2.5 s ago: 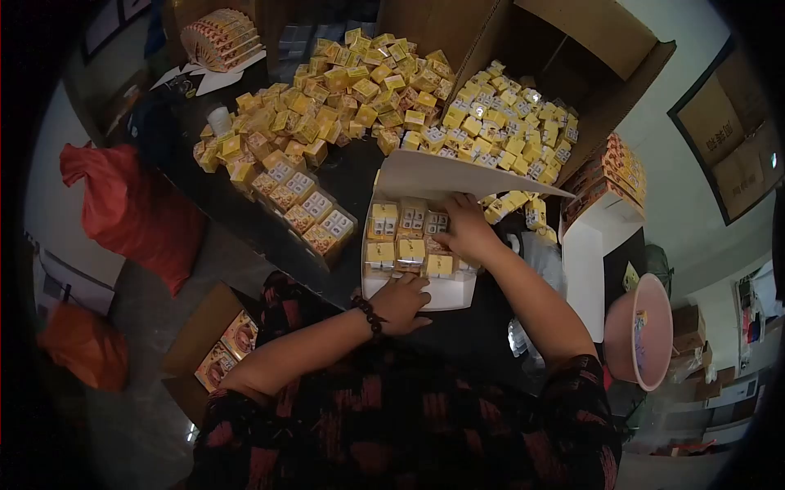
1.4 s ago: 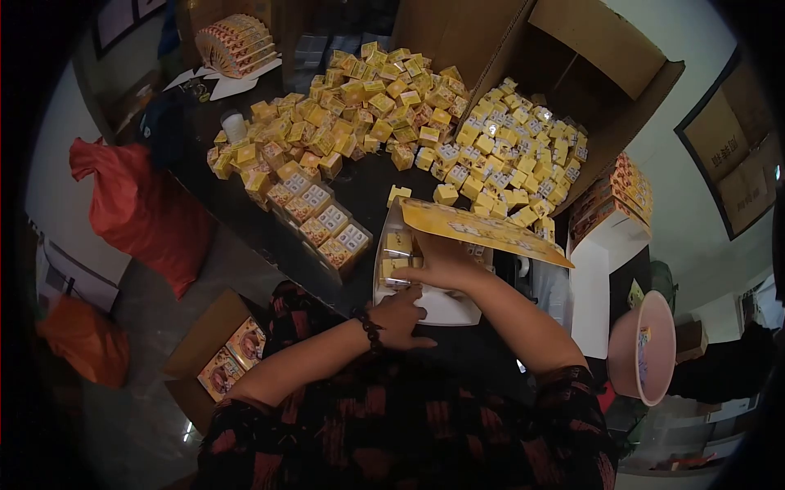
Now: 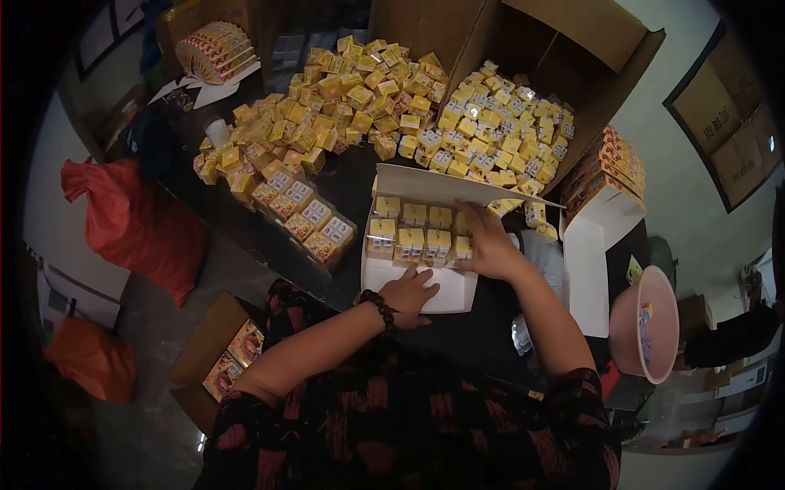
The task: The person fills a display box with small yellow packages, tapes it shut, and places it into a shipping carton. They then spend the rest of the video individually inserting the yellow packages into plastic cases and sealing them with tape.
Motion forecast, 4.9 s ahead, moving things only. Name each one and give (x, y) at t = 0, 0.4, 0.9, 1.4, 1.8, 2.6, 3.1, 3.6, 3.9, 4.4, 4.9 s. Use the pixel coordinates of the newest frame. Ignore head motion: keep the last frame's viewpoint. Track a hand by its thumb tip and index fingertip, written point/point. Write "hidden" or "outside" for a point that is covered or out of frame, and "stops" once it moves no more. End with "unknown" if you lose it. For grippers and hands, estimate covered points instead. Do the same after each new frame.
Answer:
yellow printed display box: (421, 254) (420, 254) (420, 251) (421, 251) (424, 240) (424, 240) (424, 240) (424, 240) (424, 240) (418, 229) (417, 226)
block of clear-cased yellow packages: (421, 230) (416, 234) (418, 228) (421, 209) stops
block of clear-cased yellow packages: (304, 217) (304, 217) (304, 217) (304, 217) (304, 217) (298, 263) (433, 266) (434, 258) (430, 252) (427, 248) (421, 241)
single clear-cased yellow package: hidden hidden hidden hidden hidden (247, 236) (386, 272) (383, 268) (385, 276) (390, 280) (395, 307)
left hand: (425, 325)/(436, 286) (429, 324)/(435, 289) (420, 328)/(427, 294) (414, 338)/(426, 292) (287, 216)/(279, 205) (263, 249)/(259, 243) (405, 289)/(374, 250) (398, 282)/(373, 244) (395, 280)/(384, 257) (394, 280)/(388, 261) (394, 308)/(390, 291)
right hand: (458, 265)/(459, 205) (455, 264)/(451, 209) (435, 259)/(420, 232) (456, 278)/(440, 268) (376, 306)/(365, 296) (346, 290)/(348, 268) (467, 291)/(484, 247) (472, 282)/(487, 259) (468, 275)/(481, 248) (465, 269)/(475, 246) (444, 274)/(443, 247)

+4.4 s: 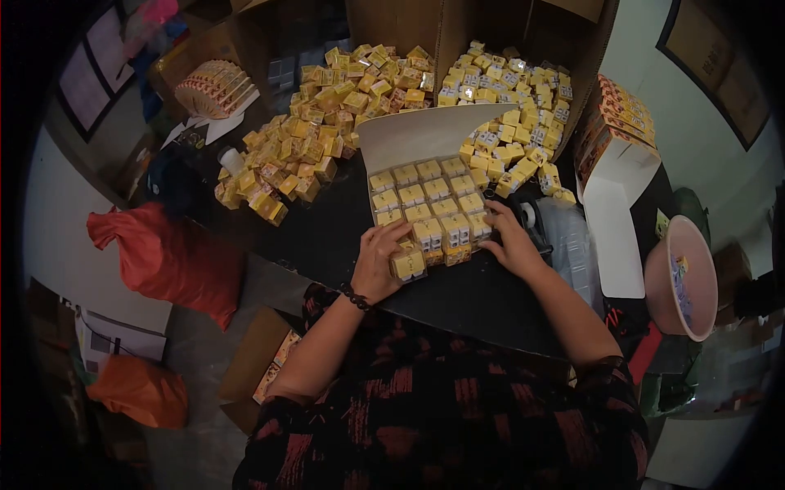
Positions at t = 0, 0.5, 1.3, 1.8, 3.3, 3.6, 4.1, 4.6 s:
yellow printed display box: (429, 213) (427, 210) (419, 209) (419, 209) (407, 219) (396, 216) (402, 220) (405, 219)
block of clear-cased yellow packages: (422, 183) (422, 183) (422, 183) (422, 183) (403, 190) (391, 192) (391, 192) hidden
block of clear-cased yellow packages: (439, 229) (432, 224) (426, 224) (423, 222) (404, 235) (400, 237) (400, 237) hidden
single clear-cased yellow package: (408, 266) (417, 291) (408, 291) hidden hidden hidden hidden hidden
left hand: (414, 265)/(402, 247) (418, 293)/(409, 276) (422, 307)/(408, 264) (388, 252)/(383, 224) (355, 224)/(348, 211) (305, 137)/(342, 137) (349, 188)/(345, 158) (362, 267)/(360, 229)
right hand: (483, 245)/(488, 220) (461, 252)/(454, 226) (418, 307)/(392, 275) (457, 251)/(462, 208) (467, 207)/(465, 200) (478, 127)/(447, 131) (438, 186)/(444, 149) (446, 265)/(441, 235)

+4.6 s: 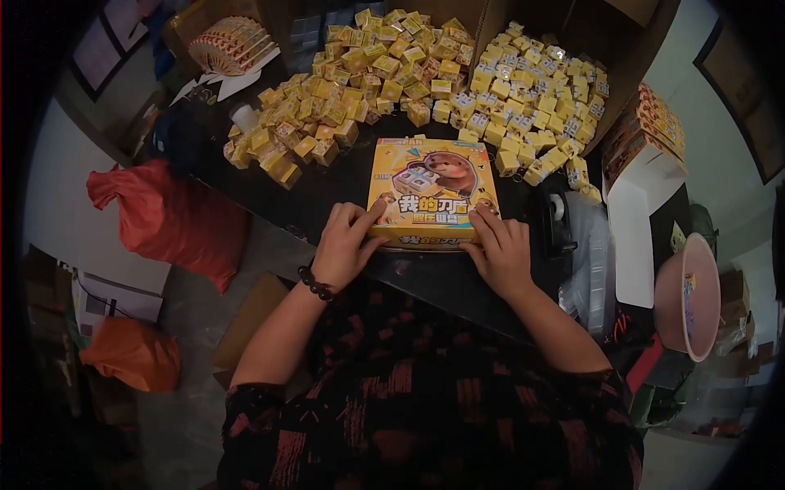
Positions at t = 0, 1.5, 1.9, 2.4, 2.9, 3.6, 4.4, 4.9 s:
yellow printed display box: (433, 196) (401, 176) (401, 176) (395, 172) (395, 173) (379, 196) (273, 347) (297, 326)
black tape dispenser: (557, 220) (507, 209) stops
left hand: (381, 243)/(385, 202) (500, 253)/(504, 226) (498, 249)/(500, 228) (392, 207)/(400, 174) (413, 203)/(409, 174) (359, 173)/(343, 192) (257, 362)/(257, 357) (291, 346)/(273, 346)
right hand: (470, 249)/(471, 217) (512, 226)/(513, 230) (514, 250)/(513, 253) (420, 223)/(423, 222) (425, 215)/(434, 221) (415, 206)/(409, 205) (383, 256)/(382, 242) (380, 261)/(378, 243)

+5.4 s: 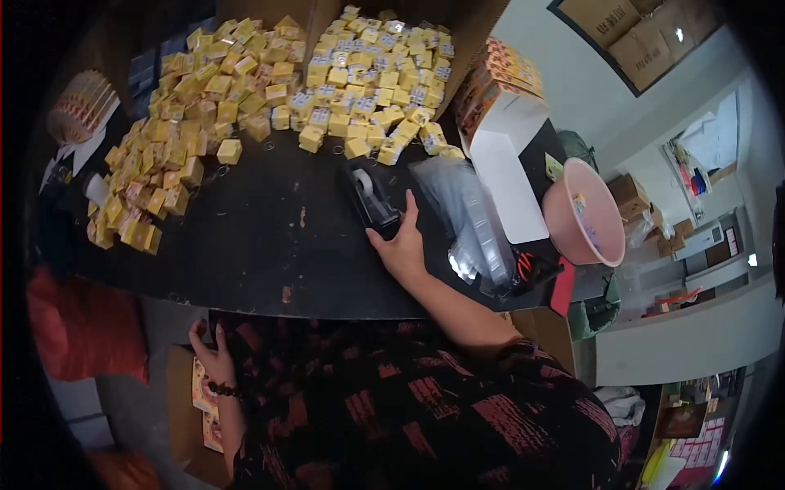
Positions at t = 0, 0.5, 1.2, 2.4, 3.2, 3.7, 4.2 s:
black tape dispenser: (372, 198) (402, 179) stops
clear plastic case: hidden hidden (475, 247) (278, 320) (280, 337) (172, 317) (178, 293)
small yellow box: hidden hidden hidden (170, 203) (170, 203) (170, 213) (226, 298)
left hand: (215, 328)/(200, 319) (258, 338)/(246, 326) (283, 347)/(275, 332) (273, 331)/(269, 326) (288, 373)/(280, 361) (184, 351)/(166, 322) (235, 333)/(179, 300)
right hand: (369, 233)/(410, 194) (481, 234)/(515, 204) (469, 247)/(501, 231) (297, 338)/(271, 280) (293, 347)/(271, 324) (172, 213)/(165, 194) (230, 310)/(211, 291)

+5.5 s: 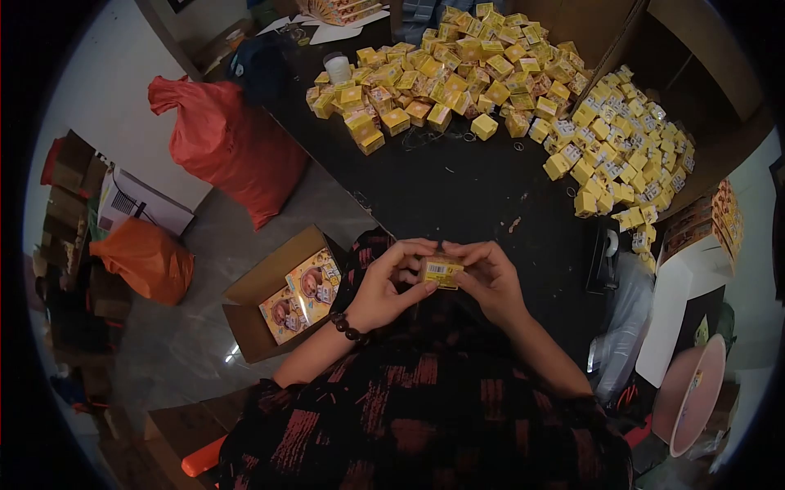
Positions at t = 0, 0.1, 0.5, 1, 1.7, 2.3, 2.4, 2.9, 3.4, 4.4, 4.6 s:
clear plastic case: (442, 269) (442, 272) (437, 273) (420, 255) (383, 263) (435, 268) (439, 270) (440, 278) (441, 287) (432, 306) (435, 306)
small yellow box: (442, 273) (443, 277) (439, 277) (420, 257) (383, 267) (418, 285) (420, 287) (425, 296) (439, 312) (430, 325) (431, 325)
yellow keychain package with white keys: (485, 126) (485, 126) (485, 126) (485, 126) (458, 206) (437, 269) (440, 271) (445, 278) (444, 279) (433, 293) (436, 294)
left hand: (433, 288)/(432, 252) (433, 287)/(423, 248) (431, 285)/(426, 244) (414, 271)/(419, 246) (390, 281)/(383, 246) (432, 291)/(429, 232) (432, 295)/(434, 237) (446, 311)/(443, 241) (428, 269)/(453, 251) (447, 314)/(454, 268) (447, 316)/(454, 270)
right hand: (457, 274)/(454, 257) (456, 270)/(452, 254) (449, 265)/(443, 259) (448, 243)/(434, 239) (474, 200)/(469, 178) (467, 266)/(461, 246) (471, 274)/(464, 259) (463, 297)/(459, 289) (460, 298)/(459, 264) (446, 300)/(439, 278) (446, 293)/(442, 280)

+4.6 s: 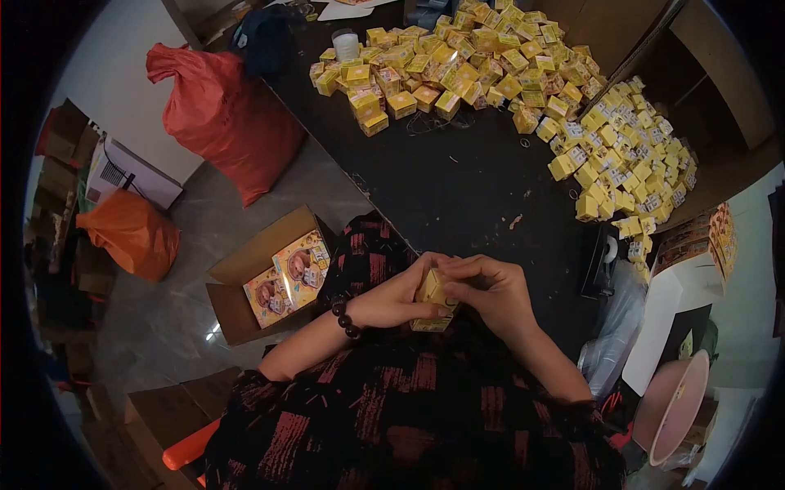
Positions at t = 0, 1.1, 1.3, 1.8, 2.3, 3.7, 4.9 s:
black tape dispenser: (601, 261) (601, 261) (591, 250) (484, 196) stops
clear plastic case: (434, 300) (437, 303) (433, 301) (450, 249) (458, 253) (458, 243) (477, 264)
small yellow box: (429, 321) (429, 319) (424, 316) (441, 264) (448, 268) (460, 261) (477, 279)
yellow keychain package with white keys: (437, 288) (449, 290) (440, 287) (455, 234) (468, 239) (464, 231) (492, 245)
left hand: (447, 312)/(456, 264) (438, 288)/(461, 277) (435, 295)/(459, 278) (459, 233)/(477, 214) (469, 236)/(484, 220) (446, 210)/(471, 218) (460, 249)/(474, 229)
right hand: (447, 288)/(444, 274) (595, 247)/(629, 221) (584, 243)/(616, 209) (504, 199)/(508, 205) (498, 241)/(496, 245) (493, 265)/(487, 271) (479, 295)/(490, 281)

